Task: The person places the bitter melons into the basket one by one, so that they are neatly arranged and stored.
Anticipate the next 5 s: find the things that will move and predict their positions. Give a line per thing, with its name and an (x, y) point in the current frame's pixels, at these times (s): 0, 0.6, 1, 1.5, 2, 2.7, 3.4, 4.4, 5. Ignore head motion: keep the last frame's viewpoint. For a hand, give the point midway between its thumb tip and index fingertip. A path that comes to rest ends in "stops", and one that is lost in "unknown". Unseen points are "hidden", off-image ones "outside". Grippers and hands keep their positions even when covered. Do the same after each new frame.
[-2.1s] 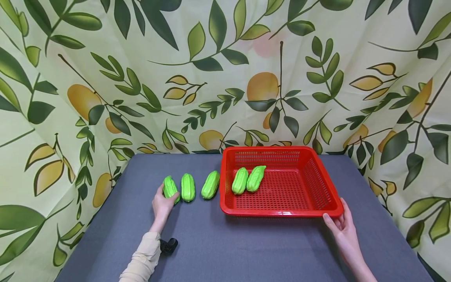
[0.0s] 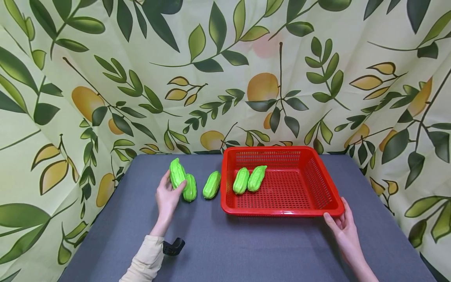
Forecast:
green bitter melon: (178, 174) (190, 167) (199, 163) (212, 160) (222, 156) (234, 151) (246, 147) (265, 150) (273, 159)
left hand: (177, 177) (188, 170) (199, 165) (213, 161) (224, 157) (236, 151) (249, 146) (268, 149) (277, 158)

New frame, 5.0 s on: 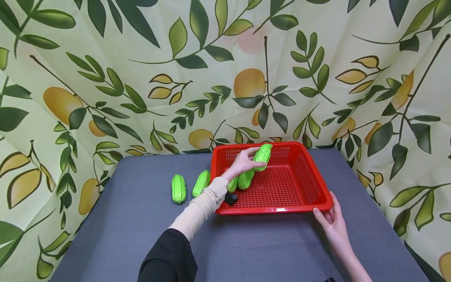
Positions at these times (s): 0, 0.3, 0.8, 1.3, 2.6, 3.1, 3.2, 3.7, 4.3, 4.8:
green bitter melon: (262, 157) (265, 164) (265, 170) (265, 172) (260, 173) stops
left hand: (266, 156) (270, 163) (271, 170) (271, 172) (262, 168) (263, 166) (264, 165) (265, 160) (256, 157) (245, 156)

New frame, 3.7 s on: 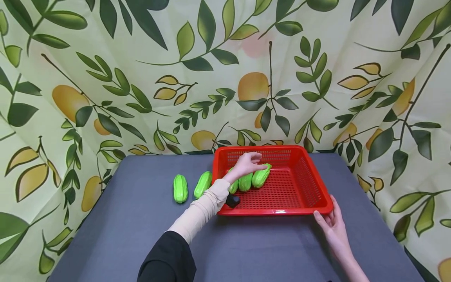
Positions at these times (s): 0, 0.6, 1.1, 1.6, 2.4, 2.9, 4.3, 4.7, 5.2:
left hand: (267, 162) (258, 158) (248, 157) (231, 158) (204, 164) (185, 171) (180, 186) stops

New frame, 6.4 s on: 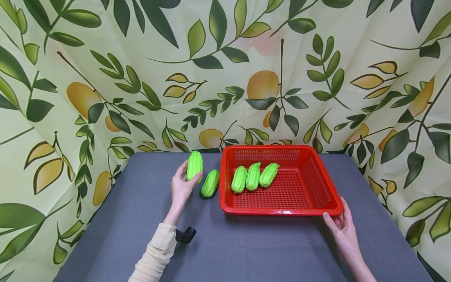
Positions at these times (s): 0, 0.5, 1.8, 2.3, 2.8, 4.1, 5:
green bitter melon: (195, 166) (203, 162) (230, 150) (242, 145) (253, 144) (273, 151) (287, 166)
left hand: (195, 167) (204, 163) (232, 148) (244, 143) (256, 142) (277, 151) (292, 165)

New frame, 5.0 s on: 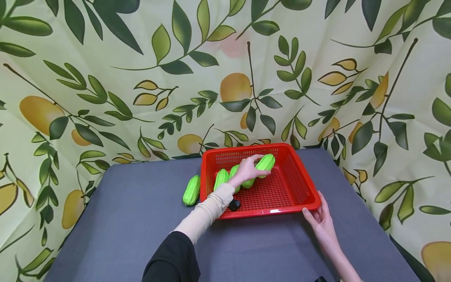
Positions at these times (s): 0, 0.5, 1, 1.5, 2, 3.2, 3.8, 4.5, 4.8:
green bitter melon: (265, 165) (265, 169) (267, 172) (267, 174) (264, 176) stops
left hand: (270, 164) (271, 169) (273, 173) (272, 176) (271, 172) (256, 149) (237, 153) (209, 152) (199, 156)

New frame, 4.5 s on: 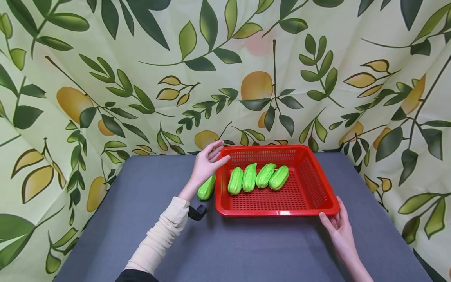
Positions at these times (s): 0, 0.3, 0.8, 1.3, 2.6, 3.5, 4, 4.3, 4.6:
green bitter melon: (206, 186) (206, 186) (206, 186) (206, 186) (207, 185) (204, 180) (199, 173) (198, 165) (202, 160)
left hand: (227, 149) (218, 153) (205, 161) (202, 171) (208, 186) (204, 183) (199, 175) (198, 167) (203, 162)

